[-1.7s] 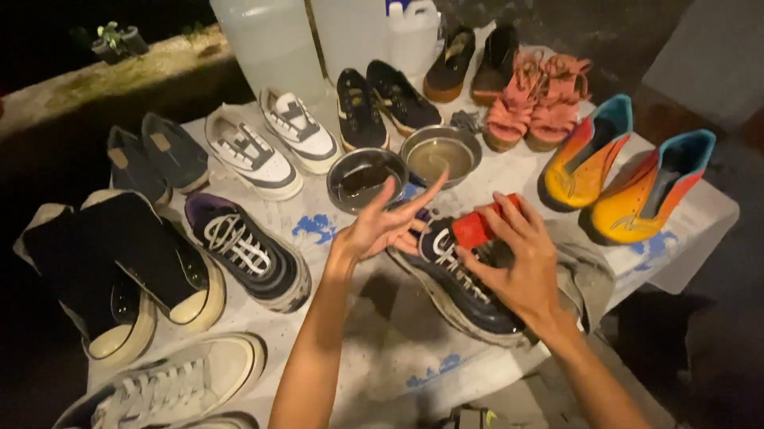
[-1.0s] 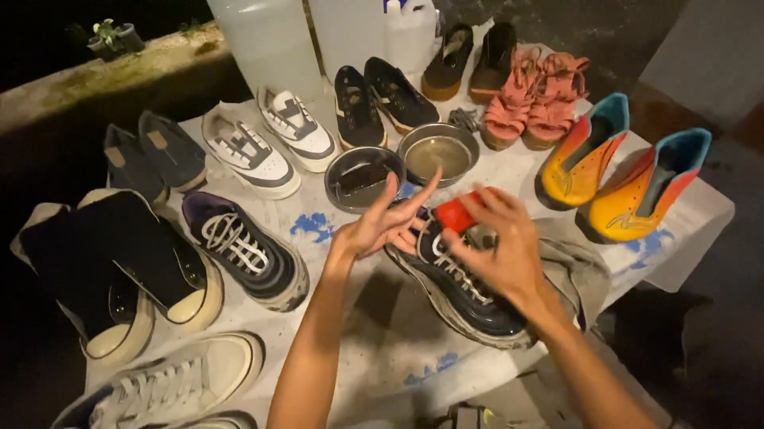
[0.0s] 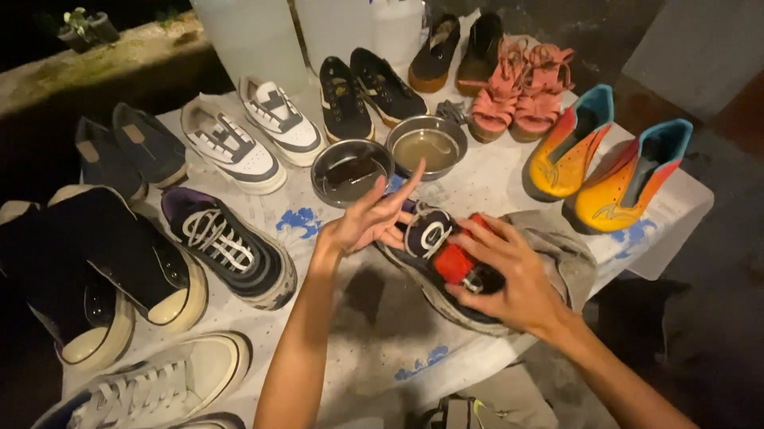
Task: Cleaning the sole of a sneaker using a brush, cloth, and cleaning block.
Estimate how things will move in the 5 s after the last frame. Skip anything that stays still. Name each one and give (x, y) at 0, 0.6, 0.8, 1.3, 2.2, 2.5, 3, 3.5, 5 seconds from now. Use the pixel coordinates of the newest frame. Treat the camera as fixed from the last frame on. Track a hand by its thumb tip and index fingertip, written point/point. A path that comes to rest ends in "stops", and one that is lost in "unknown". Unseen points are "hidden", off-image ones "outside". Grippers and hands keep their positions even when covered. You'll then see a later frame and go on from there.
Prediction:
red scrubbing brush: (462, 251) (493, 238) (493, 235) (488, 249) (471, 299) (452, 264) (443, 264) (447, 280) (458, 274)
black sneaker with white laces and dirty sole: (444, 268) (455, 271) (457, 268) (458, 270) (439, 286) (441, 291) (443, 294) (443, 287) (449, 292)
left hand: (377, 170)/(426, 164) (390, 178)/(429, 170) (394, 180)/(432, 170) (423, 191)/(435, 171) (462, 174)/(491, 187) (449, 162)/(487, 196) (466, 155)/(502, 228) (457, 147)/(491, 205) (460, 152)/(491, 202)
right hand: (447, 292)/(454, 241) (472, 273)/(484, 222) (473, 267)/(487, 220) (474, 286)/(478, 235) (477, 336)/(454, 298) (459, 305)/(434, 264) (457, 301)/(424, 266) (460, 321)/(433, 281) (472, 315)/(441, 278)

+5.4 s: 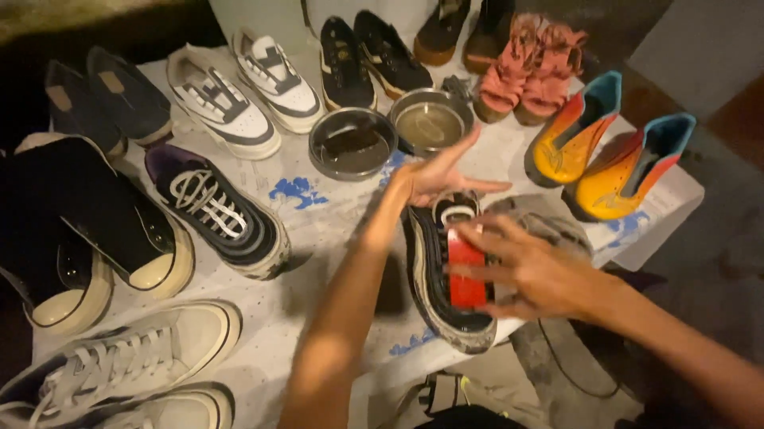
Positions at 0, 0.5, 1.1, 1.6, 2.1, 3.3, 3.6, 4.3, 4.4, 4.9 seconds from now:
red scrubbing brush: (467, 267) (473, 254) (483, 234) (484, 227) (461, 243) (485, 240) (497, 221) (473, 239) (472, 228) (462, 240)
black sneaker with white laces and dirty sole: (452, 269) (452, 268) (452, 271) (454, 266) (456, 266) (456, 268) (459, 265) (460, 264) (463, 264) (465, 258)
left hand: (477, 125)/(494, 182) (474, 125)/(497, 183) (465, 125)/(485, 180) (469, 121)/(496, 182) (470, 126)/(499, 183) (460, 122)/(491, 181) (461, 124)/(490, 178) (461, 118)/(508, 177) (463, 125)/(486, 206) (484, 108)/(515, 171)
right hand: (476, 309)/(451, 270) (484, 292)/(456, 255) (484, 271)/(466, 229) (478, 270)/(467, 227) (475, 283)/(442, 243) (488, 287)/(467, 242) (497, 264)/(489, 219) (480, 278)/(458, 236) (474, 268)/(453, 223) (482, 284)/(452, 249)

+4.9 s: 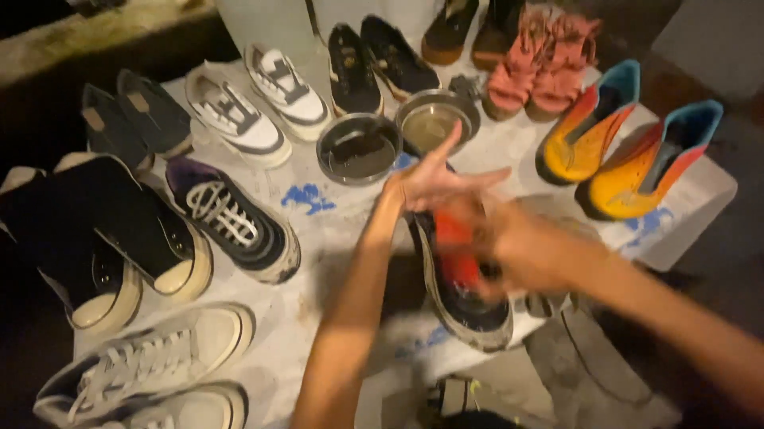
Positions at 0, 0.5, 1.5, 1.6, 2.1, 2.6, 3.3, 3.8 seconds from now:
red scrubbing brush: (457, 247) (477, 249) (477, 258) (476, 238) (483, 240) (493, 239) (491, 169) (477, 164)
black sneaker with white laces and dirty sole: (463, 265) (466, 269) (461, 270) (461, 268) (463, 268) (459, 267) (445, 261) (444, 270)
left hand: (474, 116)/(514, 176) (456, 121)/(502, 176) (456, 129)/(498, 181) (463, 130)/(493, 165) (459, 133)/(497, 179) (449, 119)/(501, 177) (411, 124)/(475, 166) (407, 140)/(474, 176)
right hand: (478, 291)/(447, 257) (484, 296)/(456, 254) (489, 294)/(460, 266) (490, 277)/(463, 248) (482, 283)/(462, 241) (492, 290)/(477, 227) (520, 147)/(494, 163) (493, 152)/(499, 142)

